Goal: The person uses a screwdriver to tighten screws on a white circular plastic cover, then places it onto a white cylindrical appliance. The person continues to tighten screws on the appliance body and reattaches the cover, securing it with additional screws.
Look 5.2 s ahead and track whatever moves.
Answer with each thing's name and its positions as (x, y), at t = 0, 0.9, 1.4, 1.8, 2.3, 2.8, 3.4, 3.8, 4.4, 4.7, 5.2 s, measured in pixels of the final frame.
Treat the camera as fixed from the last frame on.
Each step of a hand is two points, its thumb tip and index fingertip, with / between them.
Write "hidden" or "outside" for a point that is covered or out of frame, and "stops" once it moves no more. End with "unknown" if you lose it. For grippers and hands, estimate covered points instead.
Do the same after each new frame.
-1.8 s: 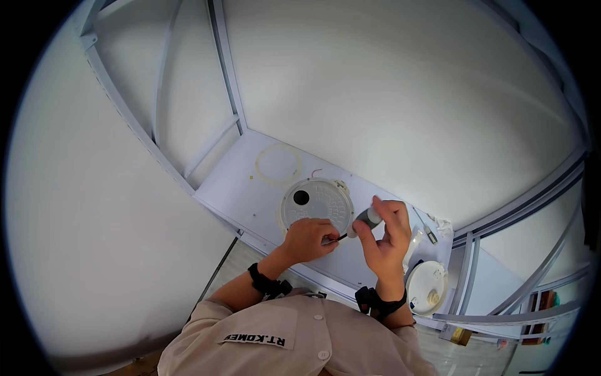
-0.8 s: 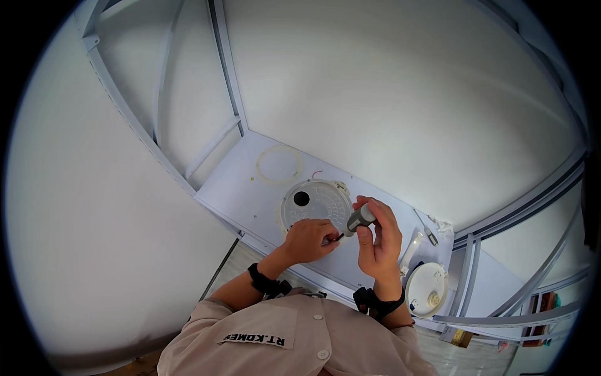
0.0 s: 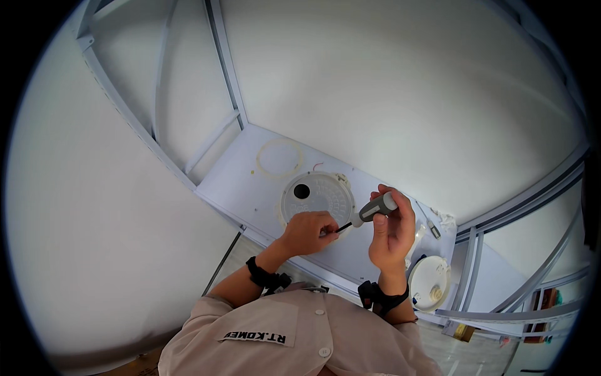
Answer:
gray-handled screwdriver with black shaft: (367, 212) (402, 205) (404, 210) (404, 209) (390, 210) (373, 213) stops
white round appliance with perforated cover: (316, 203) (318, 205) (318, 204) (324, 203) (325, 203) (328, 202) stops
left hand: (335, 237)/(331, 230) (332, 233)/(331, 230) (334, 241)/(339, 227) (321, 241)/(331, 234) (312, 236)/(317, 227) (339, 238)/(334, 230) (340, 238)/(336, 233) stops
right hand: (376, 215)/(389, 190) (420, 204)/(437, 187) (420, 210)/(439, 193) (418, 209)/(437, 191) (394, 215)/(412, 193) (371, 216)/(388, 195) (367, 215)/(388, 196) (362, 217)/(390, 201) (364, 221)/(376, 201) (363, 218)/(372, 196) (366, 216)/(377, 191)

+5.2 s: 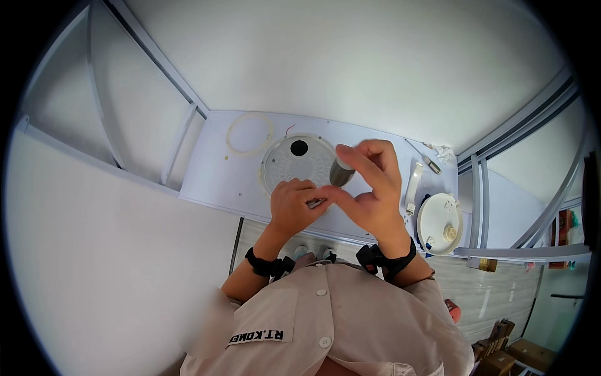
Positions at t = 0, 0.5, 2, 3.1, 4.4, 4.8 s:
right hand: (338, 177)/(340, 146) (334, 184)/(334, 153) (334, 189)/(333, 158) (337, 190)/(335, 163) (333, 198)/(332, 162) (332, 195)/(328, 158)

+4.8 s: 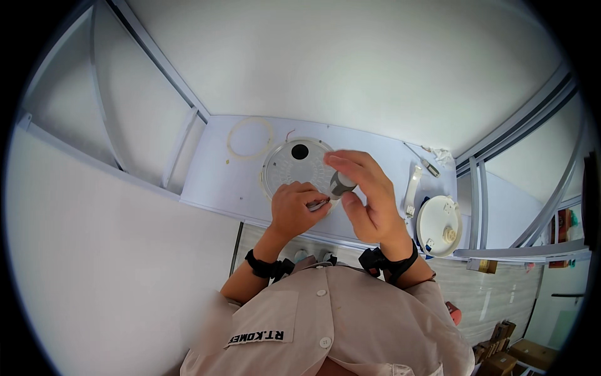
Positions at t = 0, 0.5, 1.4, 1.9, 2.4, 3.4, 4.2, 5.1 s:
gray-handled screwdriver with black shaft: (339, 186) (337, 184) (347, 172) (374, 170) (381, 168) (364, 175) (361, 176) (351, 179)
left hand: (327, 204)/(322, 202) (326, 204)/(322, 202) (324, 202)/(322, 199) (328, 207)/(327, 195) (308, 214)/(314, 207) (337, 204)/(336, 199) stops
right hand: (331, 197)/(328, 160) (336, 192)/(329, 155) (343, 178)/(360, 142) (370, 175)/(401, 142) (377, 174)/(408, 141) (354, 182)/(378, 152) (351, 185)/(372, 156) (346, 187)/(353, 155)

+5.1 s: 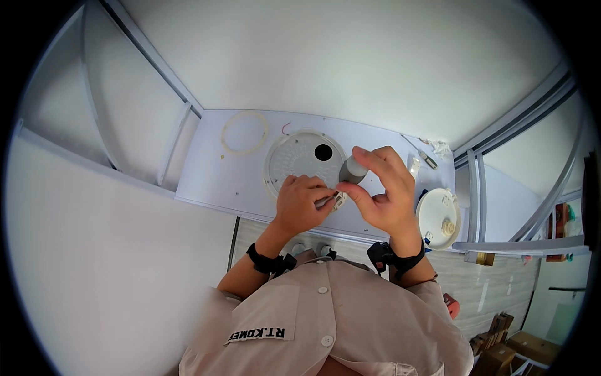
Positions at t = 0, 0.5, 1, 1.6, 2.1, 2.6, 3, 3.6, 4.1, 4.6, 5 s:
gray-handled screwdriver with black shaft: (349, 174) (355, 177) (361, 176) (355, 174) (355, 178) (354, 175) (357, 175) (356, 174) (353, 176) (360, 176) (362, 163)
right hand: (344, 182)/(352, 150) (356, 182)/(357, 164) (357, 180)/(368, 151) (350, 186)/(354, 153) (347, 186)/(351, 162) (351, 180)/(353, 149) (353, 180)/(355, 147) (355, 184)/(361, 146) (345, 192)/(351, 154) (347, 189)/(361, 144) (358, 174)/(378, 127)

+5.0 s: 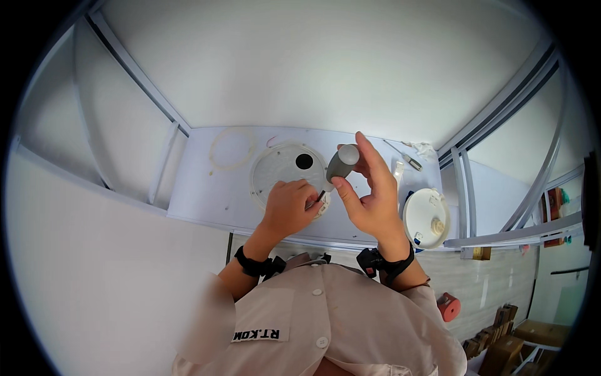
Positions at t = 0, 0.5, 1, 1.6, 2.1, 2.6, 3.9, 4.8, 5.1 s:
gray-handled screwdriver with black shaft: (337, 169) (334, 167) (340, 166) (379, 161) (374, 168) (361, 167) (328, 182) (321, 189) (319, 184)
left hand: (318, 204)/(309, 203) (321, 203)/(311, 202) (321, 201)/(309, 198) (313, 206)/(309, 196) (320, 204)/(320, 195) (303, 215)/(309, 208) (308, 210)/(303, 206) stops
right hand: (335, 180)/(350, 134) (327, 182)/(336, 135) (336, 181)/(357, 129) (375, 168)/(419, 129) (366, 176)/(410, 138) (356, 175)/(394, 134) (324, 190)/(346, 152) (306, 193)/(326, 168) (304, 189)/(324, 160)

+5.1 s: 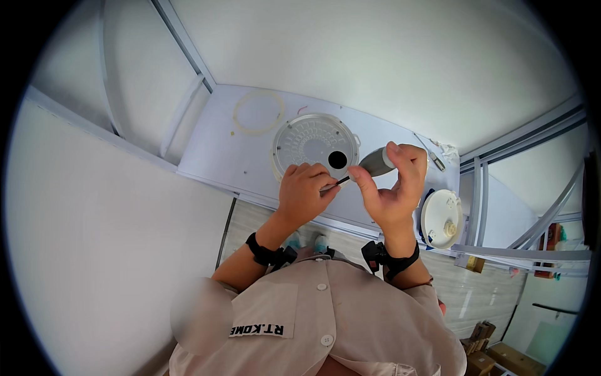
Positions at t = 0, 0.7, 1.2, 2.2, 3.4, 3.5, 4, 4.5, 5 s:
gray-handled screwdriver with black shaft: (370, 165) (360, 166) (359, 170) (361, 163) (370, 161) (369, 162) (360, 163) (366, 151) (373, 150)
right hand: (350, 166)/(383, 142) (354, 172)/(368, 150) (365, 172)/(370, 143) (360, 173)/(370, 144) (362, 174)/(379, 138) (361, 173)/(378, 137) (359, 171)/(372, 129) (359, 161)/(383, 116) (367, 161)/(393, 119)

